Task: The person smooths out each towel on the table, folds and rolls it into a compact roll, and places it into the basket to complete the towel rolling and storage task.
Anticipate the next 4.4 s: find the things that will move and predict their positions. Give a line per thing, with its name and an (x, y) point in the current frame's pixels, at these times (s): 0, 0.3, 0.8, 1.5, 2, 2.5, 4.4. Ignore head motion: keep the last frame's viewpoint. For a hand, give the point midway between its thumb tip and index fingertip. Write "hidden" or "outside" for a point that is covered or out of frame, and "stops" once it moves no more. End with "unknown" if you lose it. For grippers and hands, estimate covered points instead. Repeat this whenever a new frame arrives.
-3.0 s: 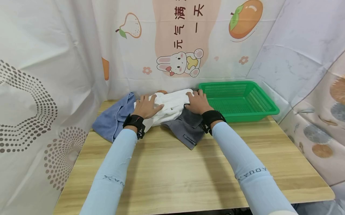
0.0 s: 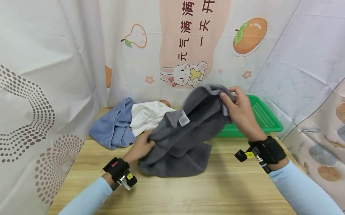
dark grey towel: (184, 134) (183, 133) (170, 157) (178, 142) (182, 143) (177, 169) (174, 175)
left hand: (157, 140) (147, 135) (172, 139) (118, 118) (79, 109) (104, 123) (99, 158)
right hand: (227, 92) (240, 101) (180, 140) (235, 116) (279, 127) (248, 128) (236, 166)

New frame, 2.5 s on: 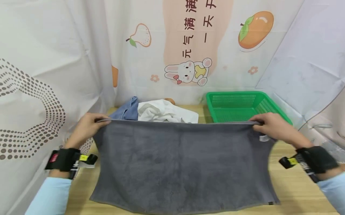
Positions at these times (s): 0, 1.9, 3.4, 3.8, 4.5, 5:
dark grey towel: (182, 165) (179, 172) (183, 165) (187, 161) (193, 164) (191, 163)
left hand: (111, 121) (107, 154) (149, 159) (148, 159) (158, 158) (162, 160)
right hand: (255, 125) (242, 163) (185, 138) (210, 138) (226, 145) (225, 144)

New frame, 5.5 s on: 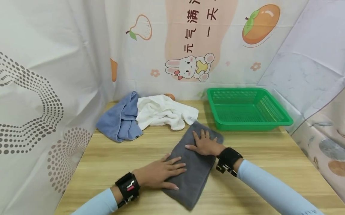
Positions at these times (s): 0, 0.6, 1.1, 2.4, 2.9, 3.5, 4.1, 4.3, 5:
dark grey towel: (193, 164) (189, 152) (187, 151) (189, 148) stops
left hand: (185, 180) (196, 186) (180, 189) (180, 174) (179, 179) (179, 174) (180, 167) (181, 172) (182, 163)
right hand: (194, 139) (177, 131) (197, 175) (207, 174) (207, 176) (208, 173) (208, 169) (206, 171) (208, 163)

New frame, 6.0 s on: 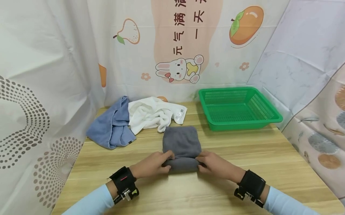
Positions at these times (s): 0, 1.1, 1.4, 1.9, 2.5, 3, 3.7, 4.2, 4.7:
dark grey towel: (182, 151) (181, 152) (182, 155) (181, 155) (181, 154) (182, 160) (180, 159) (181, 157) (181, 160)
right hand: (202, 168) (199, 162) (201, 166) (199, 161) (199, 164) (199, 166) (200, 169) (199, 163) (199, 160)

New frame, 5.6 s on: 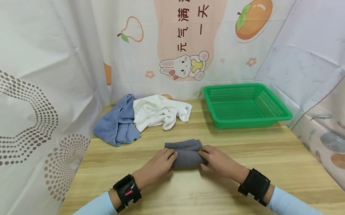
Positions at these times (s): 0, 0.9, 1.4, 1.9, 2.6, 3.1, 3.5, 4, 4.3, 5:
dark grey towel: (185, 156) (182, 158) (185, 158) (185, 153) (182, 153) (181, 151) (181, 150) (181, 149) (183, 150) (203, 120)
left hand: (178, 162) (175, 157) (177, 162) (177, 158) (178, 155) (180, 156) (180, 152) (179, 152) (181, 153) (192, 127)
right hand: (203, 161) (198, 163) (200, 159) (197, 151) (191, 153) (187, 156) (188, 155) (190, 149) (190, 151) (217, 125)

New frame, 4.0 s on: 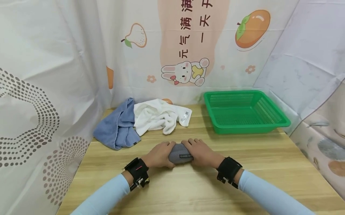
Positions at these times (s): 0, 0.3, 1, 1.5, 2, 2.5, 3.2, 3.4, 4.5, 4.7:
dark grey towel: (181, 153) (183, 154) (203, 125) (221, 110) (220, 106) (217, 105) (223, 103) stops
left hand: (179, 157) (181, 157) (193, 132) (224, 131) stops
right hand: (190, 154) (190, 155) (217, 130) (233, 119) (232, 113) (229, 111) (233, 109) (233, 108) (233, 111) (233, 112)

